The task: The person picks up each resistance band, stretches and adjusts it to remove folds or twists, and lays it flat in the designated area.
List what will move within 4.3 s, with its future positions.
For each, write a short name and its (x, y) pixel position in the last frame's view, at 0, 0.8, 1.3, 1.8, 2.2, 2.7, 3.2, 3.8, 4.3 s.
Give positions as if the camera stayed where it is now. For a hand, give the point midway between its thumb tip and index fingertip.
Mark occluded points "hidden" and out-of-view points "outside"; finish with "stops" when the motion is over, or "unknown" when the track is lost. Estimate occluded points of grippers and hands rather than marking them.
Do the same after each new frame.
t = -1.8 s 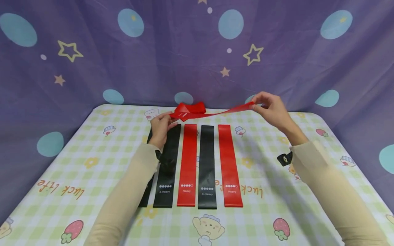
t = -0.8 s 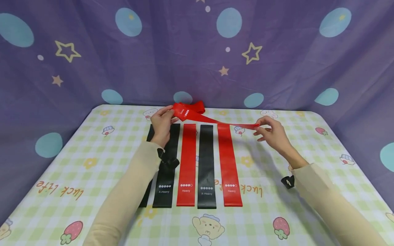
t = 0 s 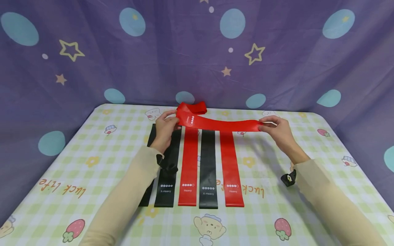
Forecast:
red resistance band: (219, 126) (226, 130) (232, 133) (237, 136) (239, 139) (245, 144) (249, 153) (250, 160) (250, 161)
left hand: (173, 115) (183, 135) (193, 148) (206, 161) (218, 171) (236, 182) (249, 190) (251, 197) (250, 197)
right hand: (254, 124) (260, 117) (258, 115) (255, 109) (251, 107) (246, 109) (243, 114) (241, 122) (240, 123)

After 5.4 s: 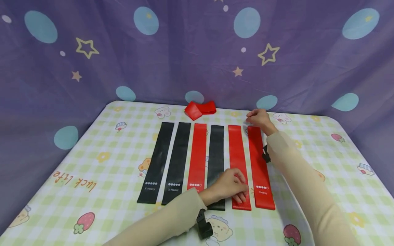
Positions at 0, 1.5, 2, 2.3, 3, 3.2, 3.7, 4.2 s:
red resistance band: (200, 109) (200, 109) (201, 109) (203, 108) (203, 109) (203, 109) (205, 108) (209, 109)
left hand: (243, 185) (194, 122) (192, 115) (192, 114) (191, 117) (192, 117) (190, 113) (200, 111)
right hand: (242, 119) (219, 124) (217, 127) (215, 130) (211, 136) (212, 136) (212, 131) (214, 123)

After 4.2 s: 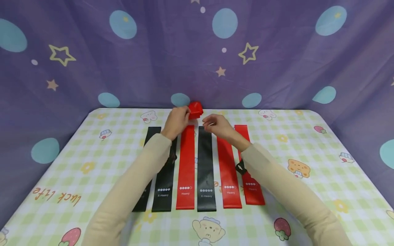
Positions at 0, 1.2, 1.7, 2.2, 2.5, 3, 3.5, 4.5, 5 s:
red resistance band: (195, 110) (211, 116) (211, 112) (212, 106) (214, 101) (215, 100) (216, 104) (205, 135) (204, 148)
left hand: (186, 113) (203, 115) (206, 113) (205, 111) (206, 114) (200, 120) (190, 123) (182, 113) (183, 115)
right hand: (200, 124) (207, 112) (207, 100) (210, 89) (213, 78) (220, 75) (224, 86) (217, 138) (215, 164)

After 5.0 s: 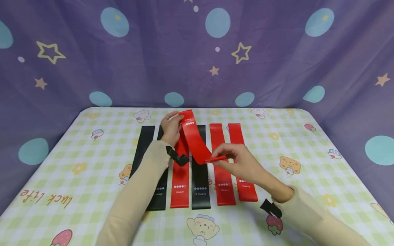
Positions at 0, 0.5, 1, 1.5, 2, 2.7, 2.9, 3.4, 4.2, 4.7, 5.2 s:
red resistance band: (198, 147) (205, 143) (211, 136) (214, 134) (220, 135) (227, 140) (228, 140) (231, 140) (235, 142) (242, 145) (251, 151)
left hand: (176, 114) (169, 111) (167, 112) (171, 113) (173, 116) (184, 137) (185, 139) (191, 145) (203, 167) (221, 180) (246, 191)
right hand: (209, 162) (230, 166) (244, 153) (251, 146) (258, 143) (261, 134) (262, 133) (263, 126) (257, 117) (252, 115) (248, 113)

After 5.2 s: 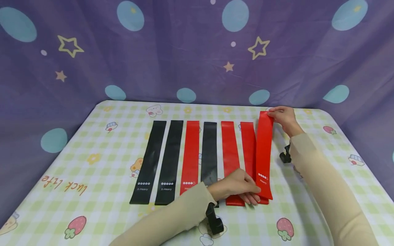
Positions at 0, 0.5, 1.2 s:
red resistance band: (263, 152) (268, 155) (272, 163)
left hand: (257, 193) (271, 200) (275, 207)
right hand: (263, 112) (261, 115) (261, 121)

